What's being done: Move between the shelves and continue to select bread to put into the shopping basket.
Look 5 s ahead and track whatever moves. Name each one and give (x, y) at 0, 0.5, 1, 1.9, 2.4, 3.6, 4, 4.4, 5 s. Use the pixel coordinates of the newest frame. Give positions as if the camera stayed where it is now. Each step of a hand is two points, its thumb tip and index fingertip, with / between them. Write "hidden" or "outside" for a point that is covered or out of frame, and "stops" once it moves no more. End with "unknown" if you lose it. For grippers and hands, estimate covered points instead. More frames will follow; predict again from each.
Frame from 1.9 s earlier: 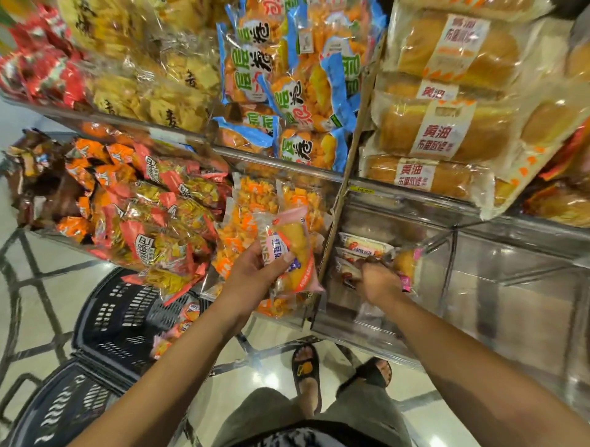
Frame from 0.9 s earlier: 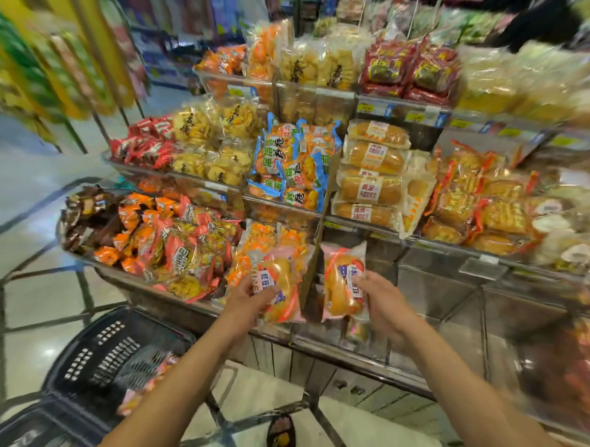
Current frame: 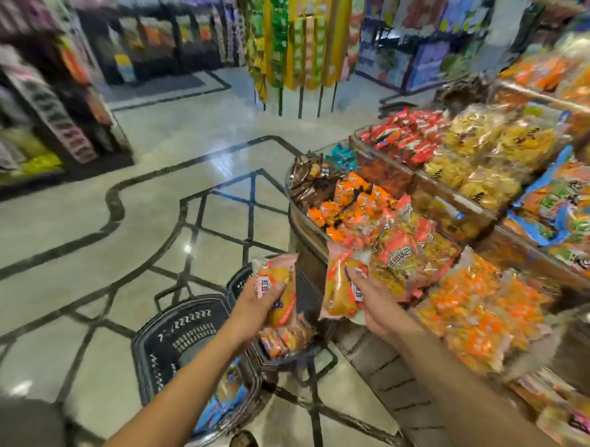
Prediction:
bread in pink-orange wrapper: (276, 289) (231, 282) (238, 319) (265, 307) (301, 318) (303, 325) stops
bread in pink-orange wrapper: (345, 283) (289, 278) (285, 325) (287, 330) stops
left hand: (282, 282)/(278, 277) (235, 275)/(230, 273) (239, 314)/(237, 316) (262, 311)/(263, 310) (261, 327)/(256, 318) (238, 248)/(233, 234) (254, 171)/(252, 146) (415, 182)/(418, 146) outside
right hand: (348, 271)/(339, 267) (284, 276)/(287, 274) (288, 331)/(288, 326) (261, 315)/(268, 300) (294, 321)/(303, 312) (271, 233)/(279, 214) (306, 162)/(325, 131) (515, 195)/(563, 151) outside

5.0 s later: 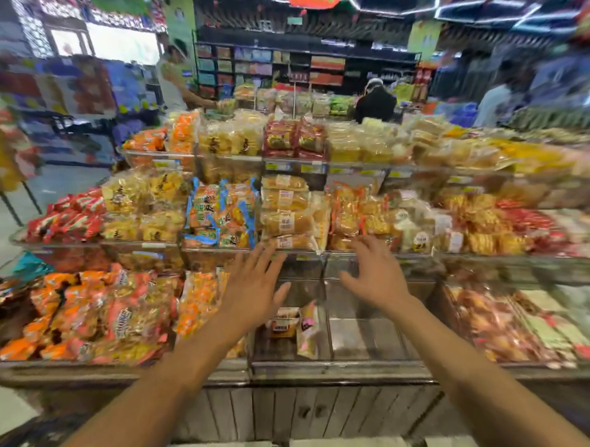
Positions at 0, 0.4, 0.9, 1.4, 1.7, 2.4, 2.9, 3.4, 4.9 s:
bread in pink-orange wrapper: (282, 326) (282, 326) (282, 326) (277, 323) (276, 328) (285, 284) (254, 285) (225, 303) (228, 303)
bread in pink-orange wrapper: (285, 313) (285, 313) (285, 313) (285, 313) (285, 313) (285, 313) (280, 314) (275, 315) (288, 290)
left hand: (288, 282)/(281, 256) (279, 287)/(272, 268) (259, 301)/(254, 288) (251, 300)/(251, 289) (252, 300)/(251, 289) (260, 273)/(254, 267) (255, 279)/(255, 280) (225, 293)/(225, 295) (231, 297)/(224, 298)
right hand: (340, 272)/(351, 246) (326, 287)/(331, 268) (290, 305)/(292, 293) (286, 323)/(283, 316) (286, 324)/(285, 324) (290, 281)/(292, 287) (282, 283)/(278, 291) (281, 316)/(278, 307) (291, 283)/(293, 283)

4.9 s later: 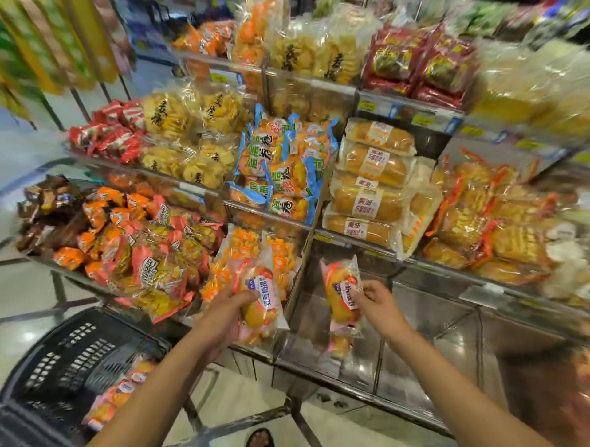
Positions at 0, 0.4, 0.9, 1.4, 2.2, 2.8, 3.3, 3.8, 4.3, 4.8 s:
bread in pink-orange wrapper: (259, 297) (219, 362) outside outside outside (67, 411) (140, 372) (134, 372) (140, 371) (140, 371)
bread in pink-orange wrapper: (342, 293) (310, 332) (129, 376) (31, 375) (118, 396) (122, 395) stops
left hand: (263, 297)/(258, 286) (222, 354)/(228, 344) outside/(33, 434) outside outside (48, 407)/(60, 414) (67, 430)/(54, 424) (56, 426)/(45, 421) outside outside
right hand: (349, 291)/(353, 291) (319, 333)/(306, 330) (102, 375)/(108, 361) (2, 389)/(14, 379) (93, 420)/(100, 415) (46, 427)/(55, 400) (124, 383)/(133, 365) (116, 384)/(131, 362) (3, 346)/(14, 318) outside

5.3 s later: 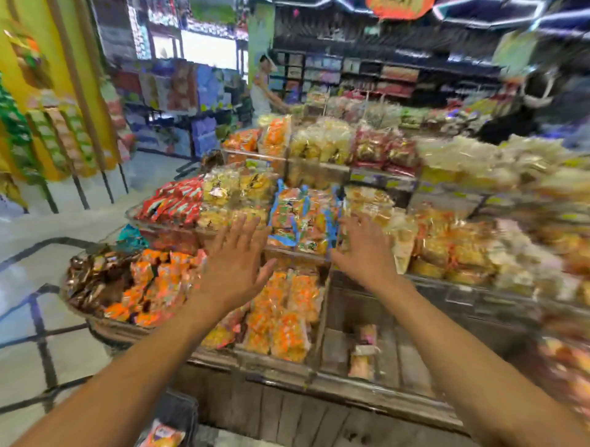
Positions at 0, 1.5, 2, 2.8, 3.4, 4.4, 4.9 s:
bread in clear wrapper with magenta-black label: (367, 340) (367, 336) (373, 318) (429, 339) (430, 341) (549, 379) outside
bread in clear wrapper with magenta-black label: (361, 366) (361, 366) (361, 366) (365, 355) (362, 351) (480, 334) outside
left hand: (273, 260)/(265, 232) (381, 340)/(368, 342) (384, 326)/(373, 320) (373, 348)/(363, 358) (372, 352)/(363, 353) (486, 350)/(476, 330) outside
right hand: (331, 251)/(340, 221) (415, 352)/(419, 342) (404, 322)/(405, 319) (428, 326)/(430, 330) (429, 327)/(430, 333) (549, 372)/(550, 370) outside

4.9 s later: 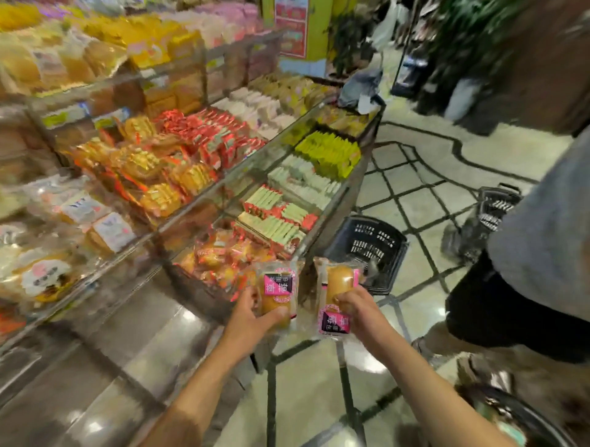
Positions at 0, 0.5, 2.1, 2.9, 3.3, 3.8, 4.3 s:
bread in clear wrapper with magenta-black label: (337, 299) (392, 256) (365, 283) (366, 284) (366, 284) (366, 284) hidden
bread in clear wrapper with magenta-black label: (277, 295) (345, 229) (340, 257) (348, 286) (358, 256) (374, 206) hidden
left hand: (290, 309)/(269, 288) (350, 244)/(339, 229) (343, 261)/(341, 252) (352, 286)/(344, 284) (363, 257)/(356, 251) (388, 173)/(383, 160) (338, 96)/(328, 71)
right hand: (332, 299)/(335, 295) (391, 253)/(390, 256) (365, 281)/(366, 281) (391, 267)/(392, 260) (391, 251)/(392, 247) (405, 168)/(409, 159) (367, 89)/(367, 75)

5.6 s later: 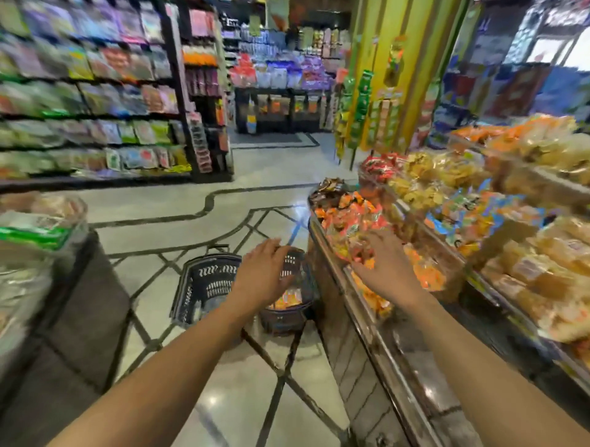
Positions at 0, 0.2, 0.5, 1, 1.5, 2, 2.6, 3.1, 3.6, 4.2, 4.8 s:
bread in pink-orange wrapper: (293, 297) (293, 297) (293, 297) (293, 297) (293, 297) (293, 296) (268, 278) (254, 284) (256, 274) (263, 211) (308, 194)
bread in pink-orange wrapper: (281, 301) (281, 301) (281, 301) (281, 301) (281, 301) (281, 301) (280, 301) (279, 300) (285, 286) (290, 215) (339, 211)
left hand: (294, 279)/(288, 248) (276, 259)/(270, 234) (274, 237)/(267, 218) (261, 231)/(259, 220) (266, 271)/(267, 265) (270, 289)/(270, 284) (271, 274)/(271, 279) (255, 283)/(255, 284) (258, 272)/(257, 274) (267, 208)/(266, 212) (311, 191)/(318, 192)
right hand: (352, 262)/(363, 239) (321, 243)/(326, 223) (306, 219)/(308, 205) (286, 219)/(290, 214) (290, 275)/(297, 275) (288, 297)/(297, 297) (272, 276)/(272, 273) (276, 297)/(286, 300) (280, 286)/(290, 288) (282, 208)/(291, 217) (336, 205)/(343, 207)

